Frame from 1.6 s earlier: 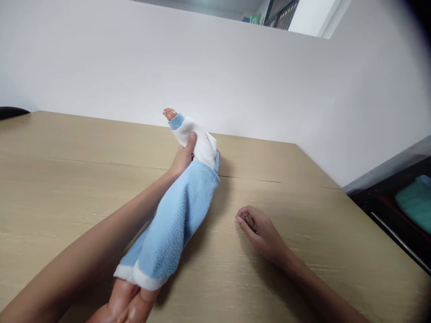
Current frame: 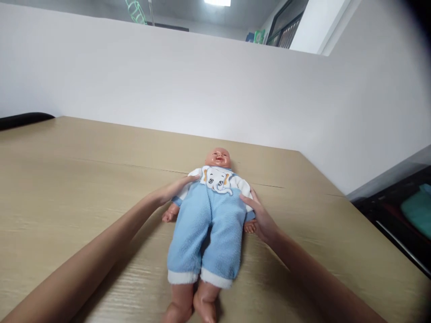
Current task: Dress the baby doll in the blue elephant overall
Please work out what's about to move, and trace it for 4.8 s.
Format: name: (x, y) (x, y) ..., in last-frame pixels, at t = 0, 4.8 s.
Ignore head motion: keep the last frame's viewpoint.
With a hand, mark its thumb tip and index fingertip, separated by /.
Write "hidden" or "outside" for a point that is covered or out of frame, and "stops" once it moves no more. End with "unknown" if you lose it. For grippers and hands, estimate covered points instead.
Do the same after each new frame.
baby doll in white clothes: (214, 193) outside
left hand: (200, 173)/(201, 188) outside

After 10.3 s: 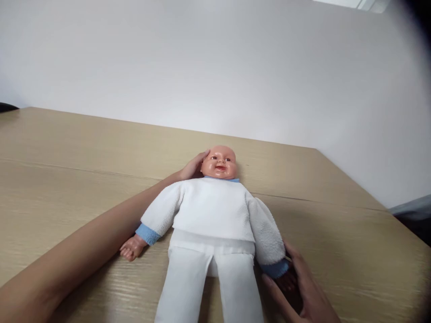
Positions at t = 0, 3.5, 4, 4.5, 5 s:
baby doll in white clothes: (213, 233) (213, 202) stops

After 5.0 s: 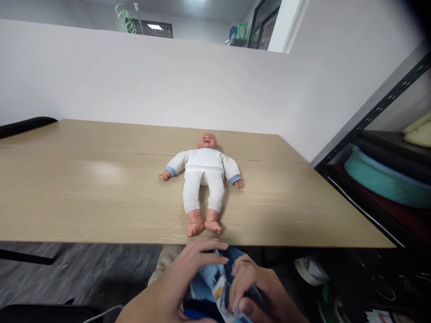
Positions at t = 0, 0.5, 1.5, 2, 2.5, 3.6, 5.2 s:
blue elephant overall: (217, 285) (195, 269) (202, 213) (211, 201) (212, 198) (206, 200) (208, 200)
left hand: outside/(227, 268) (201, 249)/(195, 228) (204, 171)/(205, 172) (194, 178)/(198, 181) (192, 186)/(194, 188) (193, 187)/(189, 187) (188, 185)/(191, 183)
right hand: (239, 311)/(233, 309) (225, 278)/(225, 261) (216, 212)/(204, 190) (217, 200)/(199, 185) (215, 194)/(197, 186) (208, 190)/(210, 187) (205, 196)/(207, 189)

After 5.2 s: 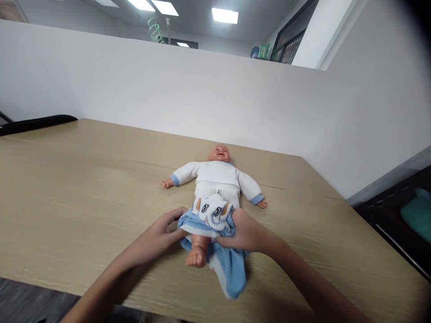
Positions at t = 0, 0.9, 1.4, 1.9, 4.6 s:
blue elephant overall: (215, 238) (223, 239) (226, 229) (230, 233) (230, 248)
left hand: (194, 224)/(198, 217) (219, 225)/(221, 216) (225, 226)/(230, 225) (219, 243)/(232, 237) (229, 242)/(237, 223)
right hand: (215, 241)/(218, 229) (243, 224)/(229, 207) (245, 212)/(232, 211) (249, 231)/(238, 230) unknown

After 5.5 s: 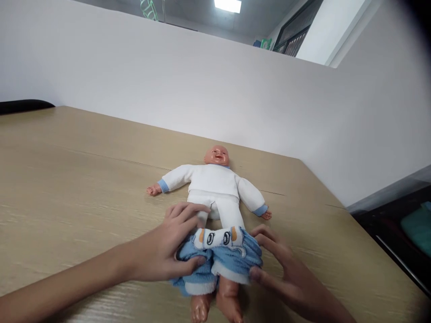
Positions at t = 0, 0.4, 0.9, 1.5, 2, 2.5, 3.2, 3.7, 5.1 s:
baby doll in white clothes: (213, 193) (213, 193) (213, 193) (214, 202) (214, 197) (215, 200) (216, 197) (215, 201) (215, 201)
blue elephant overall: (217, 257) (214, 240) (216, 237) (212, 234) (210, 225) (210, 230) (212, 225) (209, 231) (211, 232)
left hand: (201, 263)/(207, 239) (198, 226)/(198, 216) (191, 208)/(191, 211) (201, 201)/(198, 193) (199, 189)/(196, 185) (192, 193)/(193, 196) (191, 196)/(200, 187) (195, 192)/(192, 195) (191, 184)/(190, 191)
right hand: (250, 273)/(245, 252) (241, 215)/(237, 211) (240, 216)/(238, 216) (236, 213)/(236, 211) (237, 204)/(237, 210) (242, 207)/(236, 201) unknown

